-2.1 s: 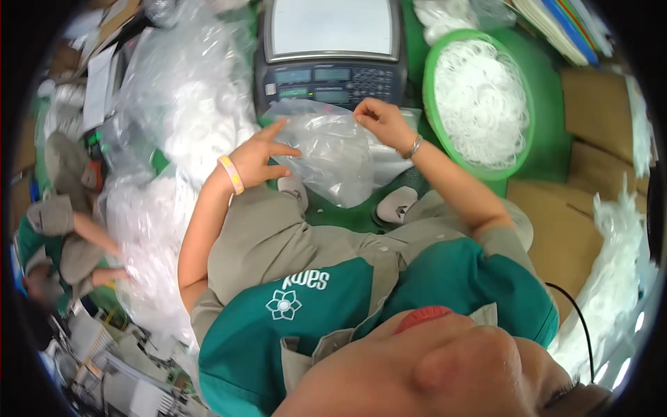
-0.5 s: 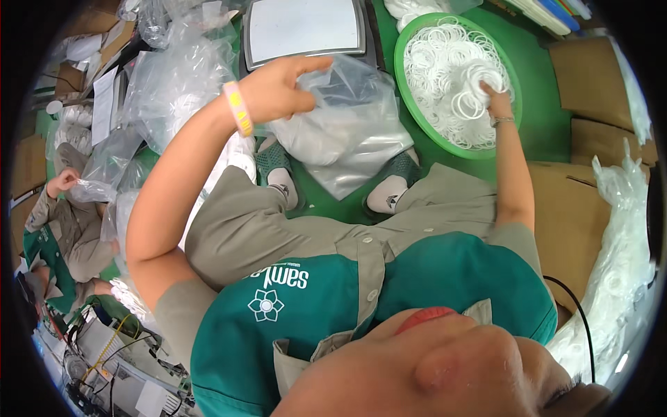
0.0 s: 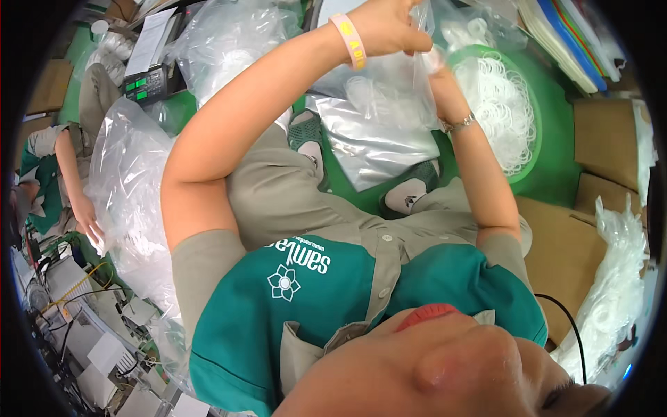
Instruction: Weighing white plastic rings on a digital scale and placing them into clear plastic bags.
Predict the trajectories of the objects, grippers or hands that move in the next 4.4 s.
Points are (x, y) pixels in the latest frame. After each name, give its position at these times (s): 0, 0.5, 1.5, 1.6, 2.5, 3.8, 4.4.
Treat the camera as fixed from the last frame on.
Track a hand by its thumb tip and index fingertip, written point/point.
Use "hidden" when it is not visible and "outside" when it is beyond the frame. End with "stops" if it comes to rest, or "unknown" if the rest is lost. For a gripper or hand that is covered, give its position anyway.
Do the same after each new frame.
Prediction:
clear plastic bag: (388, 78) outside outside outside outside (353, 15) outside
small bunch of white plastic rings: hidden hidden hidden hidden hidden (483, 116) (513, 108)
right hand: (410, 71)/(413, 53) outside outside outside outside (472, 130)/(477, 125) (517, 109)/(518, 106)

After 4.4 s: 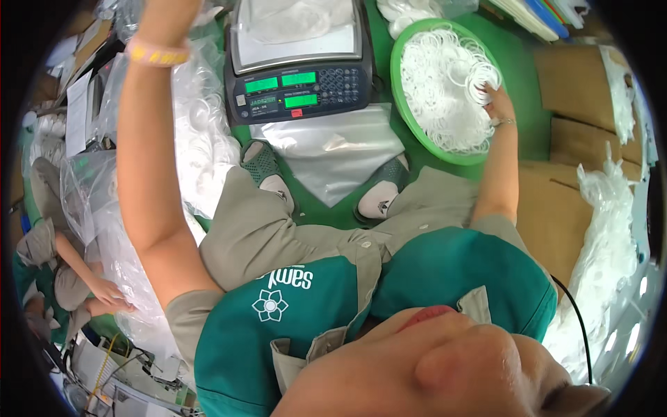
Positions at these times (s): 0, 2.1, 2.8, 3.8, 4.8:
clear plastic bag: (299, 18) (292, 27) (288, 18) (174, 129) (161, 107)
right hand: (486, 83)/(486, 78) (462, 84)/(461, 87) (461, 72)/(461, 77) (363, 137)/(361, 126) (434, 78)/(409, 79)

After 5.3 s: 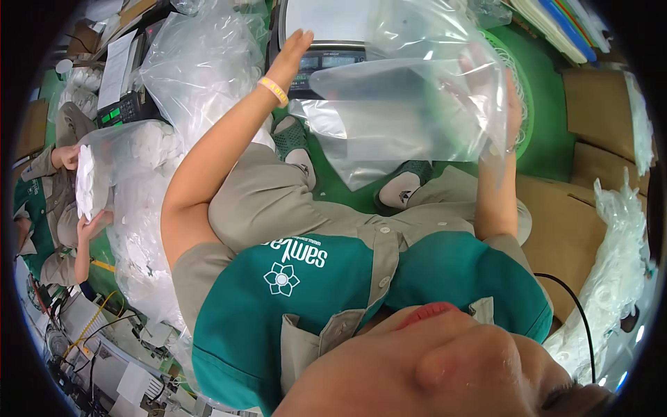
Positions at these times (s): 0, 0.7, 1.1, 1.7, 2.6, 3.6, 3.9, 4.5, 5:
clear plastic bag: (422, 94) (363, 112) (368, 112) (378, 161) (399, 135) (417, 113) (393, 129) (458, 128) (468, 122)
bunch of white plastic rings: hidden hidden hidden (479, 116) (486, 110) (511, 99) (403, 158) (479, 124) hidden
left hand: (308, 35)/(304, 33) (395, 121)/(392, 124) (365, 63)/(362, 75) (361, 106)/(399, 106) (385, 100)/(394, 96) (389, 108)/(424, 69) (411, 150)/(459, 107) (469, 103)/(503, 111) (457, 101)/(491, 84)
right hand: (510, 74)/(485, 51) (409, 107)/(402, 112) (410, 166)/(411, 150) (467, 130)/(484, 109) (492, 123)/(490, 109) (519, 98)/(512, 89) (391, 123)/(386, 102) (490, 103)/(473, 101) (511, 198)/(509, 197)

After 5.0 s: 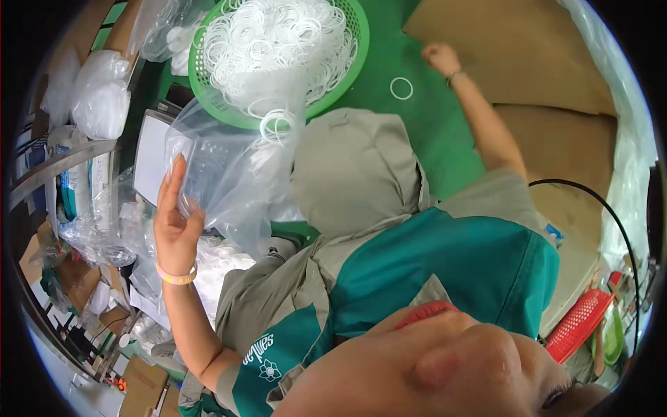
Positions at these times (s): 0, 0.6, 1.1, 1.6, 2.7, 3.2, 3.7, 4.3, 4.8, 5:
clear plastic bag: (238, 167) (230, 184) (234, 200) (252, 196) (257, 201) (246, 191) (276, 185) (273, 192) (262, 214) (264, 206)
left hand: (196, 217)/(183, 160) (198, 244)/(188, 219) (196, 246)/(180, 221) (201, 254)/(192, 237) (201, 256)/(190, 232) (212, 135)/(222, 120) (238, 129)/(233, 114) (272, 271)/(272, 248) (223, 254)/(216, 257) (220, 259)/(211, 240)
right hand: (424, 53)/(422, 54) (411, 82)/(409, 78) (411, 82)/(409, 79) (328, 41)/(324, 37) (300, 41)/(300, 43) (304, 42)/(304, 43) (325, 27)/(326, 15) (272, 67)/(268, 65) outside (296, 13)/outside

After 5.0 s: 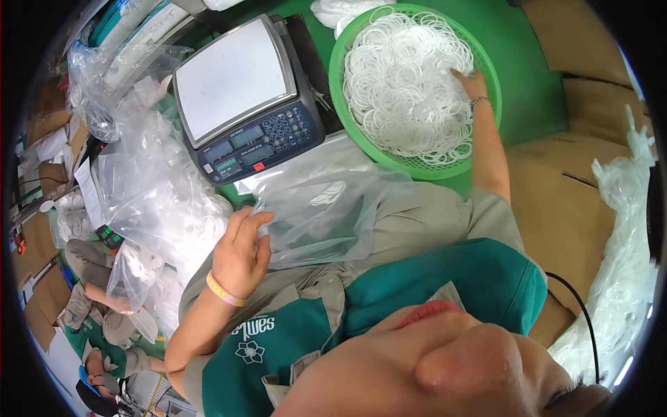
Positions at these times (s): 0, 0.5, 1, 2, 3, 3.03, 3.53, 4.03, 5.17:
clear plastic bag: (323, 214) (330, 204) (327, 203) (334, 196) (301, 206) (316, 195) (270, 154) (169, 87) (206, 80)
large bunch of white plastic rings: hidden hidden (443, 88) (483, 77) (490, 65) (512, 65) (280, 152) hidden hidden
left hand: (259, 241)/(267, 217) (269, 245)/(277, 205) (266, 247)/(275, 207) (270, 235)/(269, 190) (280, 195)/(265, 121) (297, 185)/(289, 103) (120, 194)/(110, 82) (88, 108)/(96, 58) (171, 125)/(146, 104)
right hand: (451, 71)/(476, 72) (383, 118)/(395, 99) (452, 72)/(463, 86) (486, 94)/(499, 78) (500, 82)/(511, 45) (507, 82)/(517, 46) (301, 123)/(264, 92) (196, 16)/outside (183, 45)/(152, 7)

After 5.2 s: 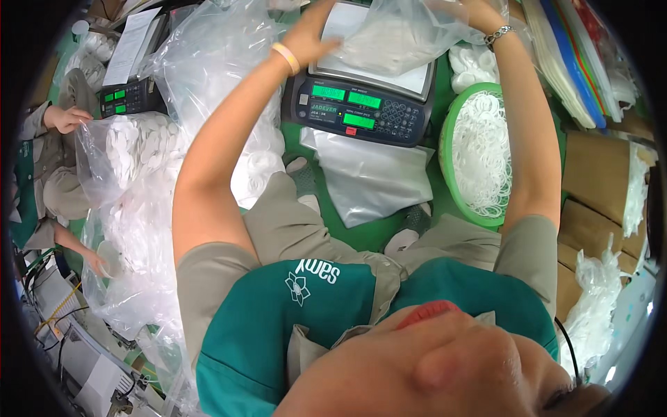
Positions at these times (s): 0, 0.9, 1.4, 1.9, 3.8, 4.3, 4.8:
clear plastic bag: (401, 36) (413, 51) (402, 62) (400, 60) (432, 99) stops
handful of white plastic rings: hidden hidden hidden hidden (432, 71) (401, 92) (381, 106)
left hand: (333, 34)/outside (331, 58)/(331, 27) (327, 65)/(325, 32) (344, 74)/(341, 29) (438, 23)/(446, 0) outside (387, 92)/(397, 77)
right hand: (434, 7)/outside (473, 25)/(476, 31) (564, 90)/(552, 80) (508, 52)/(496, 42) (487, 16)/outside (541, 96)/(525, 79) (447, 125)/(433, 110)

